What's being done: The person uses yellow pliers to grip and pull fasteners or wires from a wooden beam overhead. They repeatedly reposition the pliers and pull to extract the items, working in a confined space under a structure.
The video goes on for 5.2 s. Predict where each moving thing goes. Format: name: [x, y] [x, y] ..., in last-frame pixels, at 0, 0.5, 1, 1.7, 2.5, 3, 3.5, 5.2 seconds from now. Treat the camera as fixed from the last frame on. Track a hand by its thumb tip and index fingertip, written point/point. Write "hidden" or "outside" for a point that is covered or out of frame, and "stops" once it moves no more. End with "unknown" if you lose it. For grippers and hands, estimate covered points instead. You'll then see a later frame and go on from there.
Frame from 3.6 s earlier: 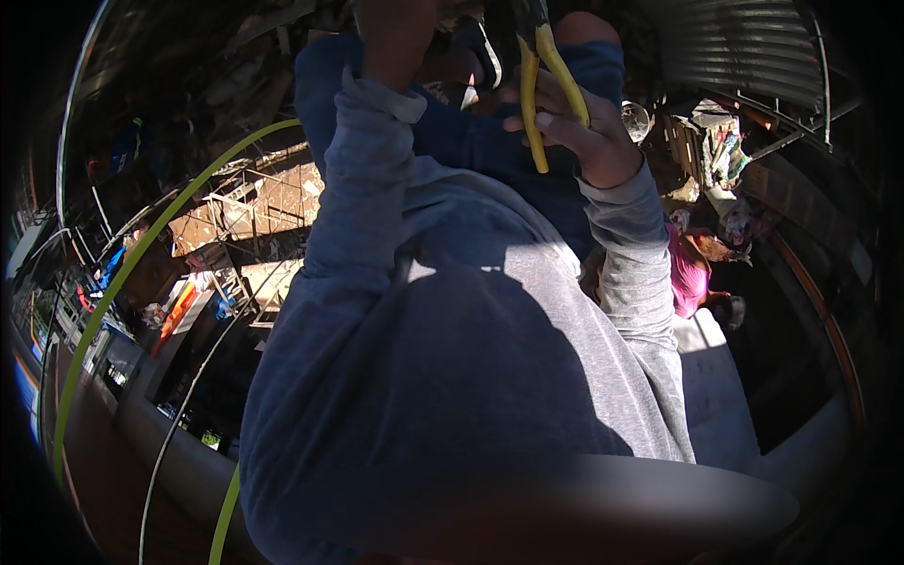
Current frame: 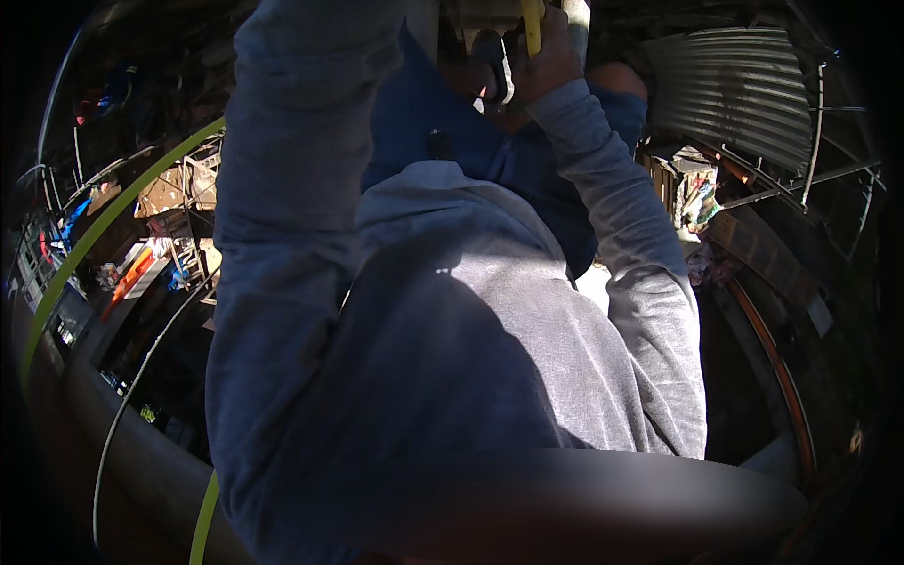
yellow-handled pliers: [533, 20] [654, 36] [551, 94] [559, 50] [577, 48] [564, 31] [541, 27] [511, 37]
right hand: [519, 42]/[535, 15] [662, 67]/[657, 31] [542, 122]/[530, 93] [575, 69]/[510, 54] [584, 70]/[527, 51] [552, 70]/[567, 26] [518, 53]/[525, 34] [490, 92]/[470, 75]

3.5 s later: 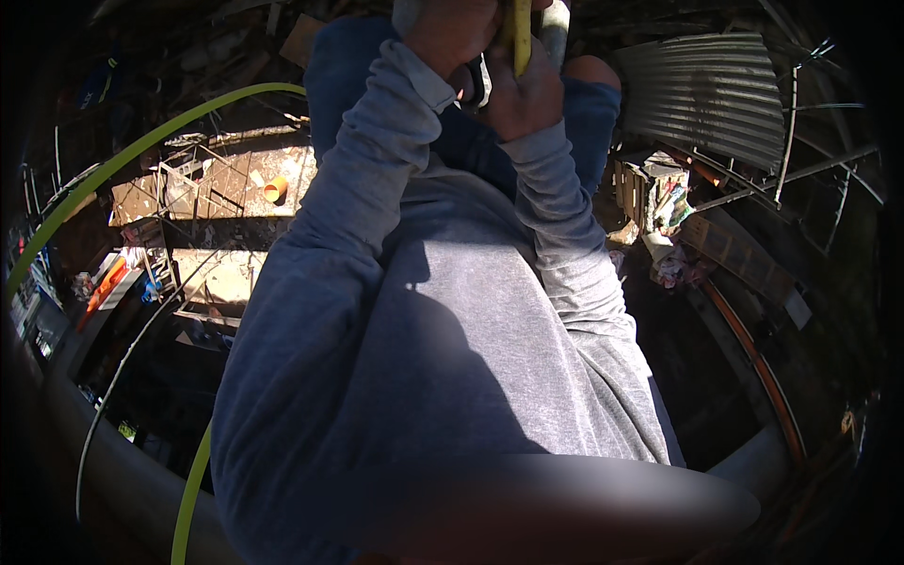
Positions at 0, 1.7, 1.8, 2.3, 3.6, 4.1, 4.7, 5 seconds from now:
yellow-handled pliers: [521, 24] [493, 32] [524, 36] [534, 29] [543, 28] [610, 21] [615, 7] [598, 31]
right hand: [499, 49]/[506, 32] [470, 83]/[451, 67] [516, 77]/[499, 63] [535, 45]/[536, 31] [551, 27]/[544, 26] outside outside/[585, 5] [567, 2]/outside

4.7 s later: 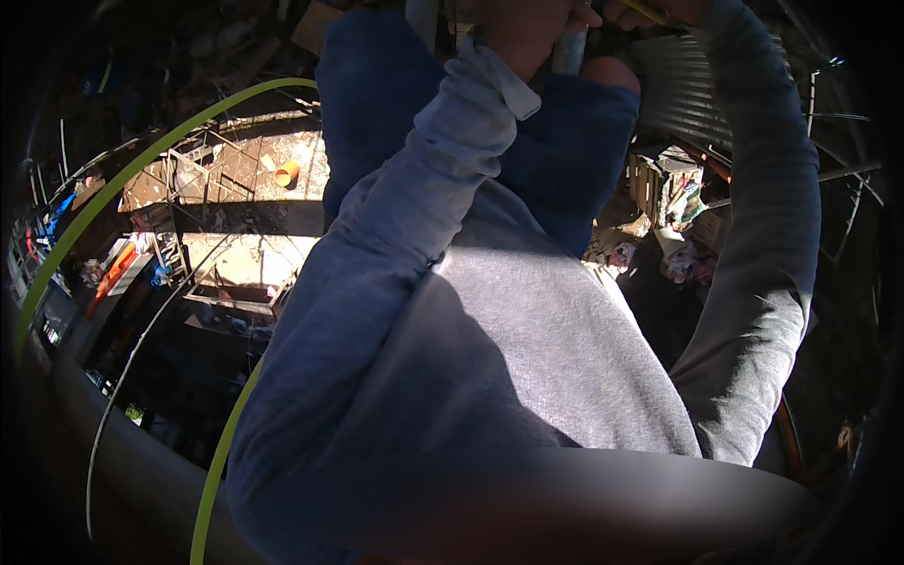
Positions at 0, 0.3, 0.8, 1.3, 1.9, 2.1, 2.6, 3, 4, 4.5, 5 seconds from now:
yellow-handled pliers: [641, 8] [623, 32] [593, 71] [583, 39] hidden hidden hidden hidden hidden [515, 53] [577, 104]
left hand: outside outside [507, 23]/[511, 27] outside outside outside outside outside outside [526, 52]/[513, 43] outside
right hand: outside/[610, 4] outside [584, 82]/[572, 99] [562, 39]/[557, 31] [564, 11]/outside [573, 10]/outside [567, 3]/[575, 5] outside outside [496, 87]/[494, 88] [578, 125]/[554, 102]

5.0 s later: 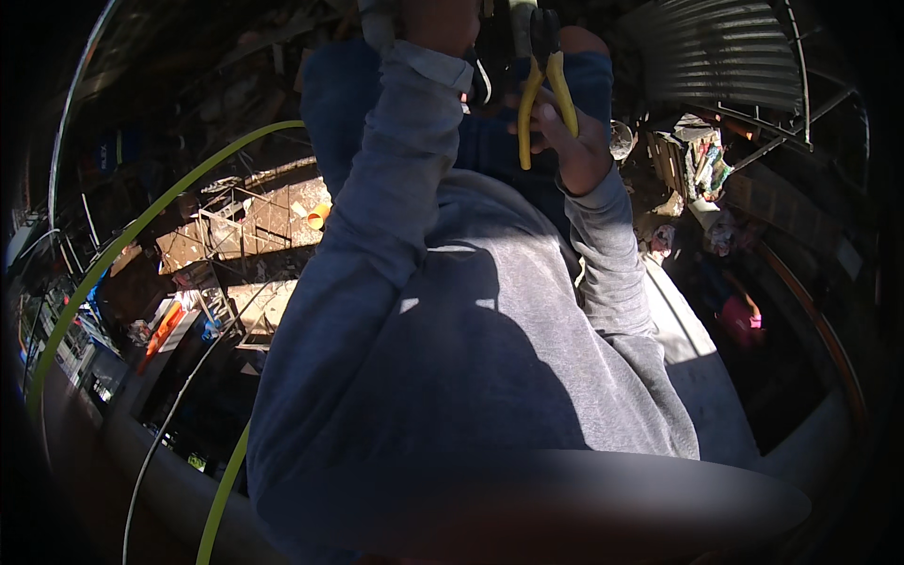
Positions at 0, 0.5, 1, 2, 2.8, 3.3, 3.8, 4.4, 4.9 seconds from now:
yellow-handled pliers: [544, 82] [542, 14] outside hidden outside [505, 51] [536, 78] [556, 76] [523, 59]
left hand: outside outside outside outside outside [508, 39]/[506, 39] outside outside outside
right hand: [547, 102]/[524, 88] [535, 24]/[532, 17] outside outside outside [512, 77]/[511, 75] [550, 107]/[517, 80] [566, 106]/[526, 75] [539, 88]/[513, 68]

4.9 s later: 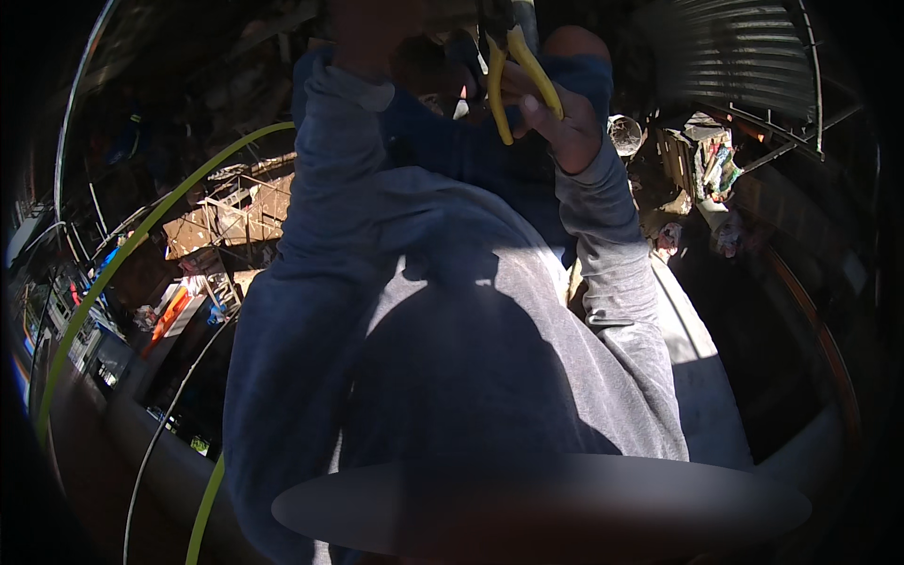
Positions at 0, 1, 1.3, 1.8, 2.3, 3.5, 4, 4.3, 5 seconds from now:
yellow-handled pliers: [510, 64] outside [459, 5] [441, 20] [565, 61] [577, 62] [567, 64] [517, 48] [519, 59]
left hand: outside outside outside [434, 19]/[429, 14] outside outside outside/[422, 1] outside outside
right hand: [525, 95]/[500, 73] outside [434, 6]/outside [409, 69]/[411, 75] [560, 77]/[537, 66] [573, 83]/[553, 60] [561, 86]/[537, 68] [519, 70]/[496, 49] [519, 74]/[493, 60]

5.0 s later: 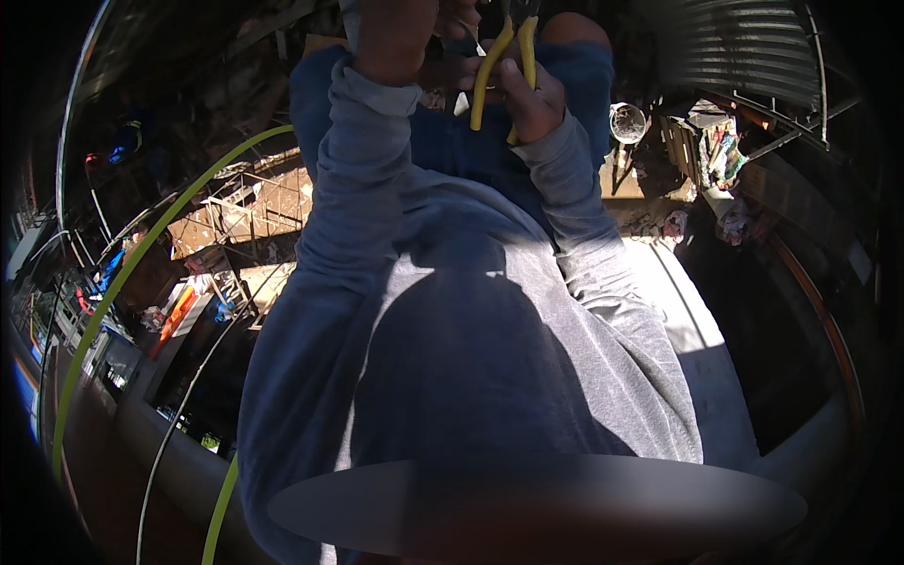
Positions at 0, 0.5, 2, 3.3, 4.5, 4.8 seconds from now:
yellow-handled pliers: [511, 45] [525, 44] [485, 2] hidden [545, 30] outside
right hand: [511, 60]/[485, 48] [520, 52]/[493, 46] outside outside [544, 47]/[517, 35] outside

